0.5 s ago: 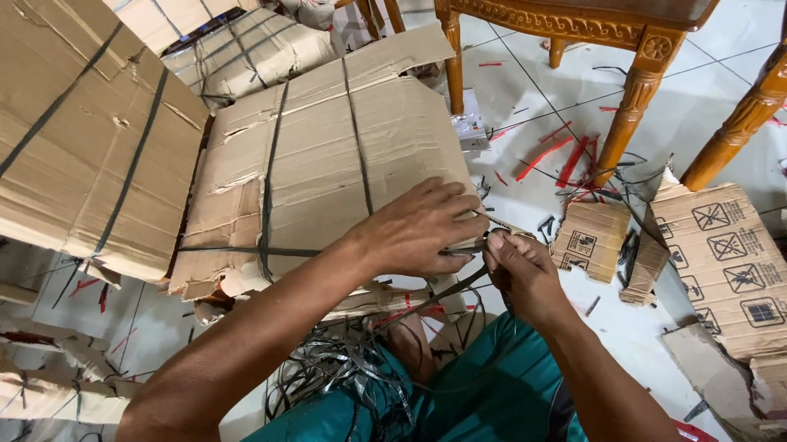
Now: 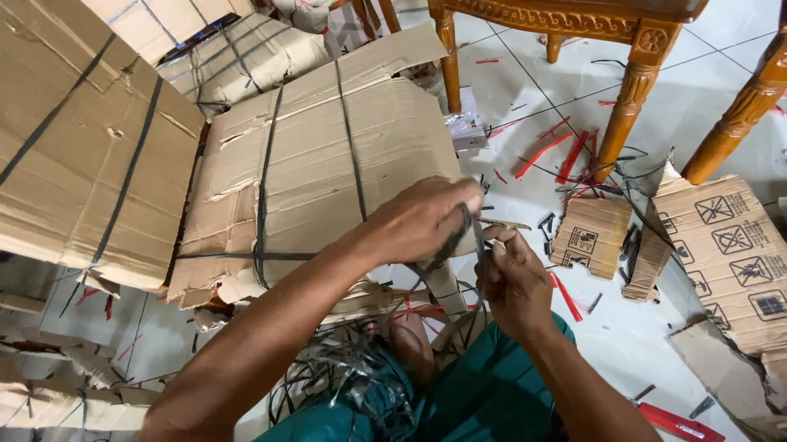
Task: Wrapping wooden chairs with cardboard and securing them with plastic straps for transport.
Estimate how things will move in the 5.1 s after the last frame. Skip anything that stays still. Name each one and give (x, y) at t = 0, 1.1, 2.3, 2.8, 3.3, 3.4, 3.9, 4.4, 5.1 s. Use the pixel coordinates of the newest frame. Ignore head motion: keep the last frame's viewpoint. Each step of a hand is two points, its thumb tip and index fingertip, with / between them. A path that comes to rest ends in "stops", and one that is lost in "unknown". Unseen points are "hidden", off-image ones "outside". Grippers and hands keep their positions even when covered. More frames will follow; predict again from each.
black plastic strap: (473, 233) (435, 168) (436, 149) (462, 142) (454, 150) (455, 153) (488, 163) (460, 163) (467, 135)
left hand: (465, 208)/(480, 212) (421, 163)/(444, 134) (435, 136)/(441, 142) (462, 144)/(462, 160) (448, 150)/(462, 146) (450, 151)/(463, 144) (454, 152)/(464, 151) (457, 146)/(458, 156) (447, 148)/(435, 168)
right hand: (497, 245)/(484, 235) (448, 138)/(451, 152) (564, 92)/(537, 103) (459, 81)/(447, 88) (462, 150)/(448, 126) (464, 150)/(454, 142) (618, 174)/(619, 169) (487, 173)/(475, 132) (559, 116)/(552, 126)

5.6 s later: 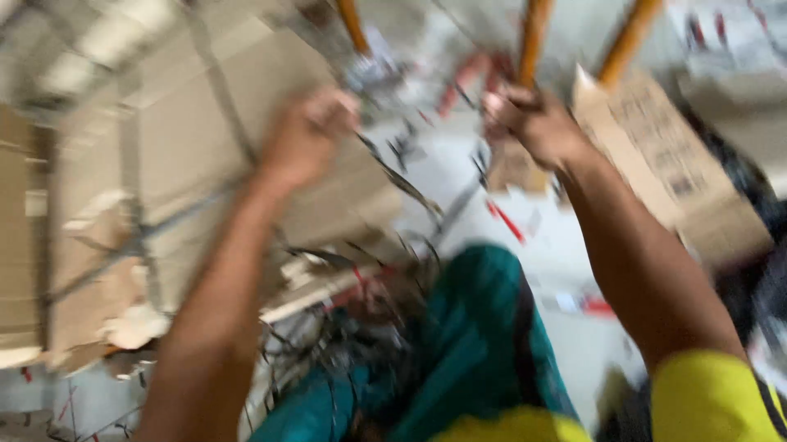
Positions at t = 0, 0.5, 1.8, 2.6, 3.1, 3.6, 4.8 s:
black plastic strap: (366, 145) (348, 124) (341, 66) (346, 69) (317, 63) (308, 41) (305, 53)
red utility knife: (593, 304) (603, 300) (315, 108) (223, 182) (662, 204) (564, 314) (564, 314)
left hand: (341, 116)/(350, 120) (331, 100)/(340, 116) (334, 81)/(342, 108) (337, 84)/(352, 87) (323, 76)/(335, 96) (309, 55)/(322, 85) (290, 54)/(310, 86)
right hand: (491, 100)/(491, 106) (600, 311)/(605, 285) (390, 104)/(384, 50) (386, 96)/(379, 37) (673, 195)/(663, 159) (560, 238)/(570, 232) (341, 102)/(332, 95)

